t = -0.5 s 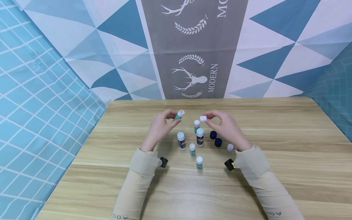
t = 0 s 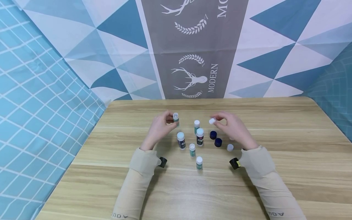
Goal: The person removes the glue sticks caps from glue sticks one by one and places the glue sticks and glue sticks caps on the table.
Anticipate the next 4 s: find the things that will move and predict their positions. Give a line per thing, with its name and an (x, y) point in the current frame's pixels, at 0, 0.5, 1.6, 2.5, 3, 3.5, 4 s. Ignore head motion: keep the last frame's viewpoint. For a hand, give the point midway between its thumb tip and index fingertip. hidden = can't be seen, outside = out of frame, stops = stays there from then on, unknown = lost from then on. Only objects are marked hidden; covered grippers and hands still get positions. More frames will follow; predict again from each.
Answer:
teal glue stick: (176, 119) (178, 125) (180, 129) hidden hidden hidden hidden
white glue stick cap: (212, 121) (219, 125) (222, 131) hidden hidden hidden hidden
teal glue stick: (196, 129) (196, 129) (196, 129) (196, 129) (196, 129) (193, 126) (192, 121)
left hand: (173, 121) (176, 125) (177, 131) (183, 125) (191, 126) (193, 125) (193, 122)
right hand: (210, 120) (217, 124) (219, 132) (208, 123) (193, 122) (191, 119) (196, 119)

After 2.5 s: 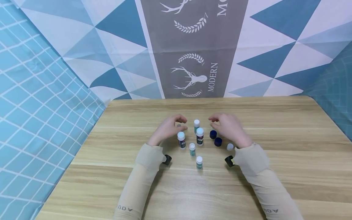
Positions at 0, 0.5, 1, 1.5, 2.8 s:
teal glue stick: (196, 128) (196, 128) (193, 126) (192, 121) (190, 123)
white glue stick cap: (197, 122) (196, 122) (195, 119) (198, 119) (218, 119)
left hand: (183, 125) (191, 125) (192, 124) (193, 122) (189, 122)
right hand: (208, 122) (193, 122) (191, 119) (196, 118) (217, 118)

